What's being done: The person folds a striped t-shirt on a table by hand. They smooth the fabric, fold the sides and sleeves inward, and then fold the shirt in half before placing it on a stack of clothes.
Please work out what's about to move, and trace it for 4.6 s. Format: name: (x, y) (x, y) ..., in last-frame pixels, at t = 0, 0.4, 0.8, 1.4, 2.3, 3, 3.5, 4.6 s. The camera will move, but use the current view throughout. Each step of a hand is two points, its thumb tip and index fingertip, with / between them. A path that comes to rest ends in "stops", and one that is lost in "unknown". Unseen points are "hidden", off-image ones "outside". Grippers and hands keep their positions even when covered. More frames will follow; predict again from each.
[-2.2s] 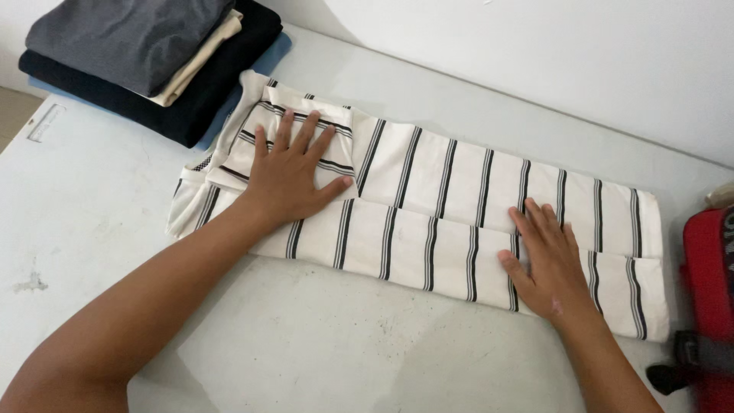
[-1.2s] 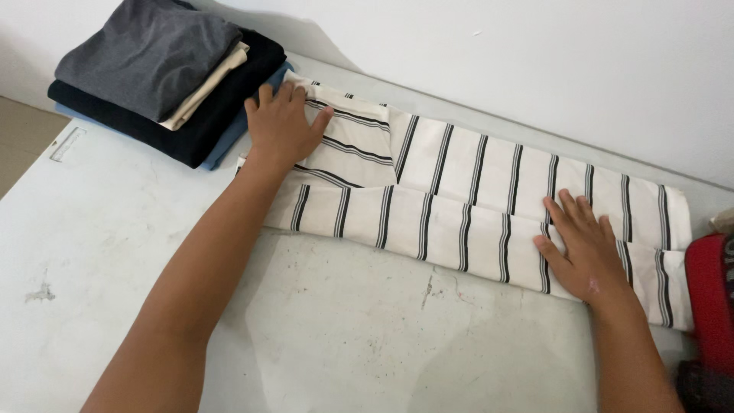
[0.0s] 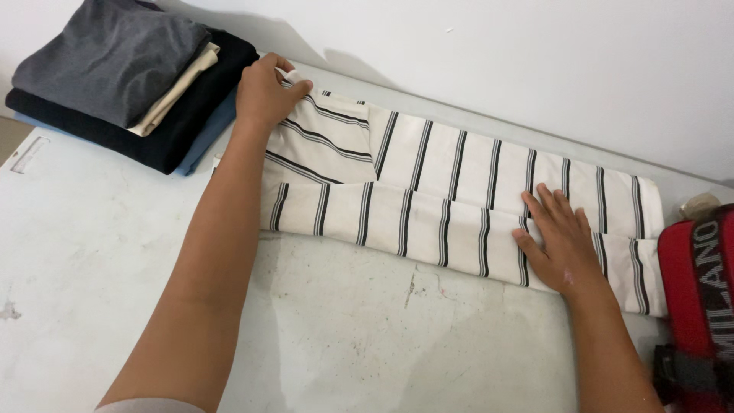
white striped t-shirt: (430, 195) (433, 194) (430, 196) (423, 201) (415, 206) (416, 211) (417, 200) (415, 201)
left hand: (307, 87)/(286, 75) (300, 90)/(287, 71) (381, 187)/(365, 145) (363, 194)/(351, 151) (356, 204)/(349, 158) (332, 202)/(317, 154) (322, 172)/(307, 128) (475, 184)/(465, 139)
right hand: (514, 230)/(527, 196) (517, 230)/(531, 194) (516, 228)/(531, 193) (578, 224)/(594, 193) (460, 201)/(485, 166) (525, 236)/(552, 192) (560, 227)/(586, 192) (553, 191)/(578, 162)

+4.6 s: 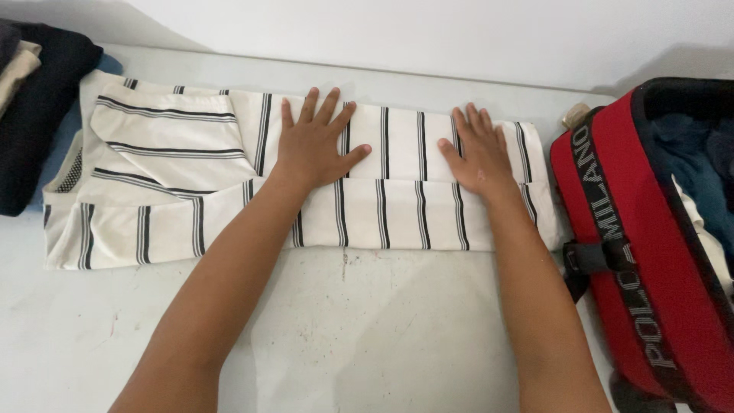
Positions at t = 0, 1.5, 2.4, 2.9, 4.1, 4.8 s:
right hand: (442, 141)/(460, 109) (515, 128)/(514, 122) (430, 140)/(456, 110) (505, 128)/(529, 109) (520, 130)/(538, 130) (522, 124)/(556, 106)

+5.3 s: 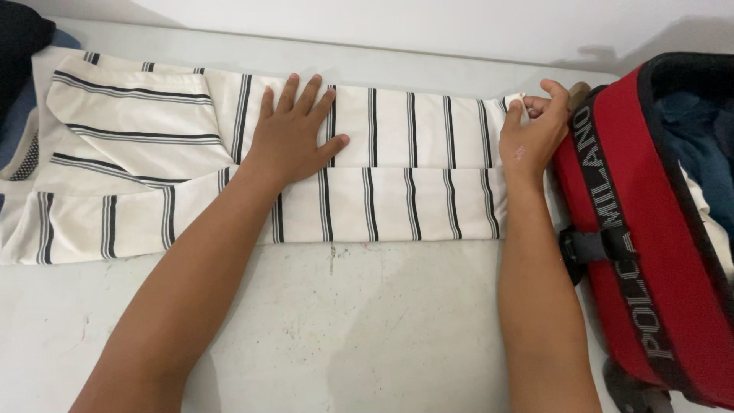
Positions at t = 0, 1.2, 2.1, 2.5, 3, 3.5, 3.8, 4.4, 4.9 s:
left hand: (344, 139)/(330, 91) (344, 136)/(330, 89) (342, 136)/(327, 88) (342, 135)/(328, 87) (378, 160)/(377, 126) (392, 234)/(393, 177) (363, 233)/(359, 170) (358, 232)/(350, 170) (357, 233)/(351, 172)
right hand: (515, 103)/(541, 81) (451, 117)/(475, 78) (416, 144)/(439, 98) (453, 176)/(475, 132) (448, 185)/(473, 140) (441, 205)/(464, 154) (467, 194)/(493, 148) (383, 133)/(404, 91) (471, 116)/(501, 91)

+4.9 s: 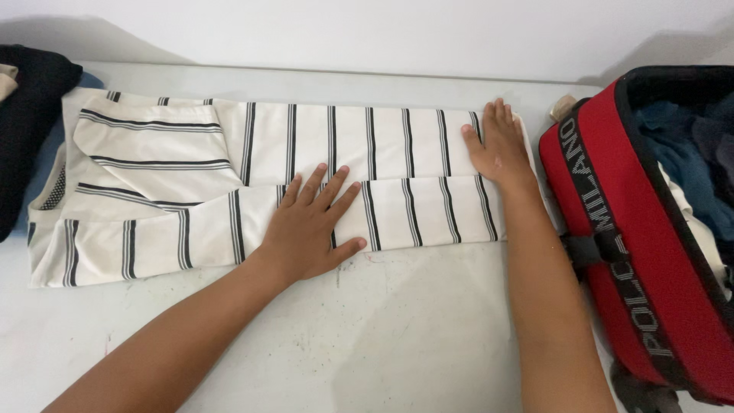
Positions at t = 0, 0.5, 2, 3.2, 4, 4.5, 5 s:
left hand: (362, 242)/(355, 184) (362, 240)/(354, 182) (361, 241)/(355, 183) (357, 239)/(351, 183) (374, 152)/(377, 114) (376, 149)/(374, 108) (372, 151)/(371, 111)
right hand: (466, 127)/(493, 103) (511, 121)/(510, 110) (529, 115)/(529, 120) (462, 125)/(503, 104) (400, 145)/(419, 102) (408, 134)/(429, 92) (412, 140)/(431, 103)

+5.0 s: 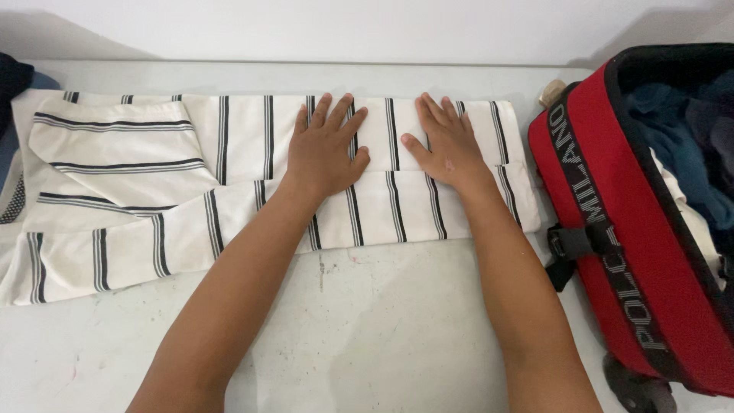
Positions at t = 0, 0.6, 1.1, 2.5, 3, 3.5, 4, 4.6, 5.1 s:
left hand: (363, 151)/(361, 109) (355, 145)/(350, 107) (350, 143)/(347, 106) (361, 154)/(360, 111) (413, 225)/(434, 186) (419, 235)/(429, 190) (419, 235)/(427, 184) (423, 247)/(417, 173) (422, 246)/(416, 172)
right hand: (404, 139)/(422, 99) (381, 145)/(385, 107) (383, 138)/(400, 97) (433, 198)/(438, 157) (426, 218)/(427, 179) (473, 188)/(485, 152) (424, 205)/(442, 154) (449, 183)/(482, 145) (457, 179)/(490, 134)

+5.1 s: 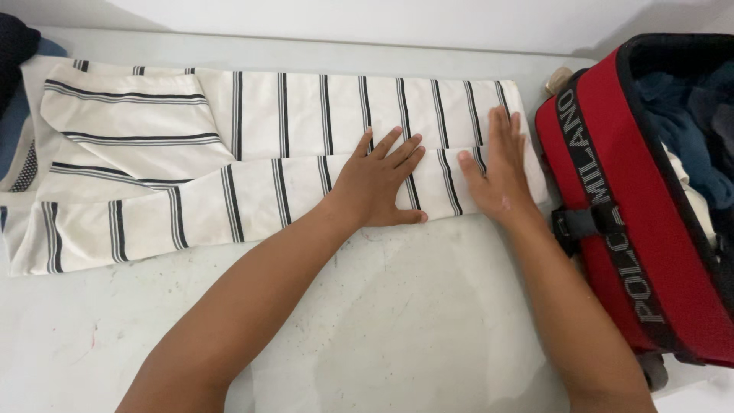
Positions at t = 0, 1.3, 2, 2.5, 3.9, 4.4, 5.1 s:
left hand: (425, 222)/(419, 148) (422, 215)/(417, 146) (381, 209)/(380, 154) (348, 202)/(329, 142) (290, 152)/(280, 152) (295, 164)/(281, 160) (301, 165)/(282, 153)
right hand: (461, 155)/(495, 109) (408, 176)/(418, 125) (460, 160)/(471, 121) (347, 192)/(351, 141) (440, 147)/(444, 148) (437, 151)/(444, 153) (440, 153)/(457, 154)

